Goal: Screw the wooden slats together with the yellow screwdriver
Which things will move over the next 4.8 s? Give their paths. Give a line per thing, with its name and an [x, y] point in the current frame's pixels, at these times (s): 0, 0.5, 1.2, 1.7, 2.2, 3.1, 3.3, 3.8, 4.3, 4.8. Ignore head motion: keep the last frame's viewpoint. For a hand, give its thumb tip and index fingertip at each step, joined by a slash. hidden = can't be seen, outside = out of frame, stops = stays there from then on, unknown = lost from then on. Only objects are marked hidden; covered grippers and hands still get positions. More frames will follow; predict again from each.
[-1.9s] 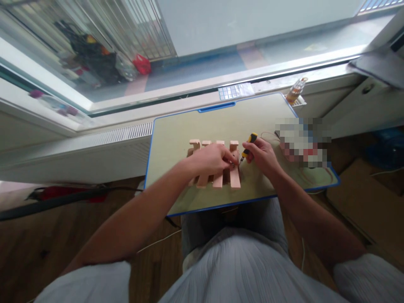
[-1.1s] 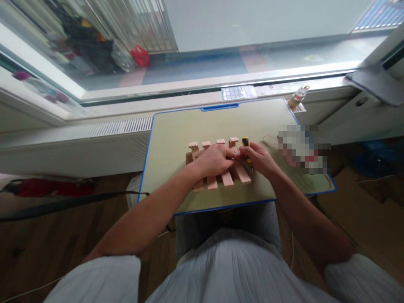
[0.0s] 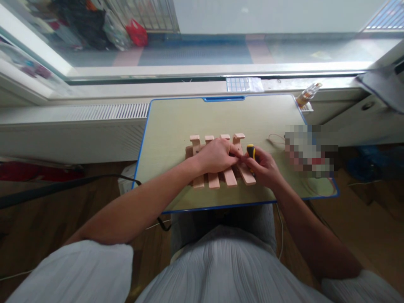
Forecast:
yellow and black screwdriver: [251, 155] [253, 154] [260, 145] [260, 144] [263, 144] [260, 147] [258, 146] [257, 144] [259, 144] [256, 144]
left hand: [236, 159]/[244, 161] [239, 160]/[245, 162] [236, 163]/[242, 160] [237, 165]/[244, 160] [241, 160]/[245, 162] [241, 160]/[243, 162] [240, 160]/[243, 162] [245, 158]/[246, 161] stops
right hand: [242, 157]/[244, 161] [244, 156]/[245, 159] [252, 144]/[258, 145] [253, 144]/[258, 144] [255, 145]/[260, 145] [248, 152]/[257, 152] [246, 151]/[260, 151] [243, 149]/[260, 150] [249, 148]/[251, 136] [249, 148]/[248, 139]

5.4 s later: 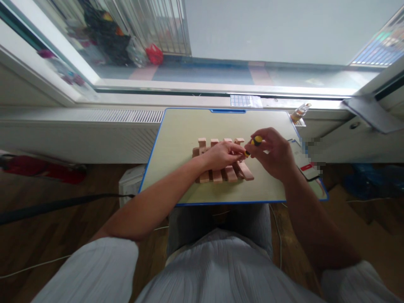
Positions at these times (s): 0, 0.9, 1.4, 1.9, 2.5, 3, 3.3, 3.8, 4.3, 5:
right hand: [247, 148]/[252, 140] [249, 151]/[251, 145] [249, 151]/[251, 145] [246, 148]/[254, 145] [245, 147]/[253, 144] [249, 150]/[257, 148] [244, 143]/[259, 148] [247, 150]/[248, 144] [239, 149]/[256, 154] [246, 153]/[255, 145]

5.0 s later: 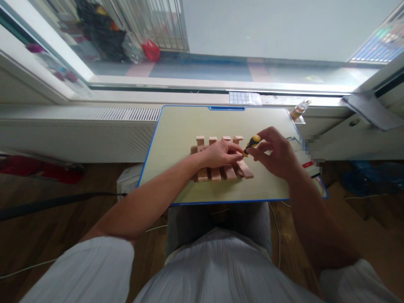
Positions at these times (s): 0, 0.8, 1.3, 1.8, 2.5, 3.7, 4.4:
right hand: [246, 152]/[255, 143] [244, 154]/[243, 143] [241, 149]/[259, 148] [247, 152]/[250, 144] [244, 149]/[258, 149] [242, 152]/[256, 148] [243, 148]/[258, 143]

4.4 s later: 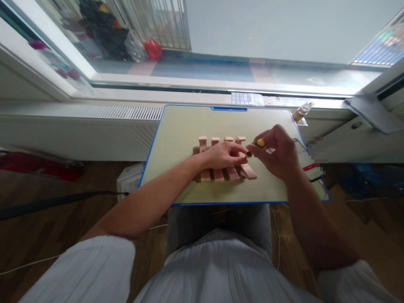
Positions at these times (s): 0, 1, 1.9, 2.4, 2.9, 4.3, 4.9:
right hand: [247, 149]/[262, 145] [251, 147]/[266, 147] [256, 149]/[260, 145] [252, 144]/[272, 156] [250, 147]/[264, 148] [257, 148]/[253, 141] [249, 145]/[270, 153]

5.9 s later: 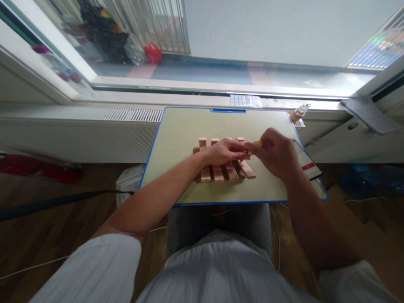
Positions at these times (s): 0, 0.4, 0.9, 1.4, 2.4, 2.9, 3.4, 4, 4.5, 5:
right hand: [246, 145]/[263, 147] [254, 146]/[250, 143] [243, 145]/[262, 148] [254, 143]/[252, 143] [253, 148]/[249, 144] [243, 150]/[257, 147] [258, 143]/[252, 143] [255, 146]/[257, 146] [253, 146]/[249, 144] [251, 148]/[251, 147]

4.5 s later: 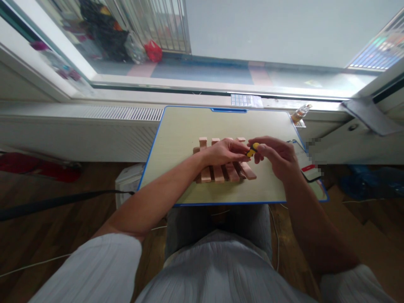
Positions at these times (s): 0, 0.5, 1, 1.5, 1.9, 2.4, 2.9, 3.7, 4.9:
right hand: [255, 147]/[251, 145] [253, 149]/[253, 148] [253, 148]/[252, 144] [251, 149]/[251, 148] [249, 150]/[259, 147] [253, 148]/[254, 148] [253, 147]/[250, 144] [255, 145]/[249, 144] [255, 147]/[255, 146]

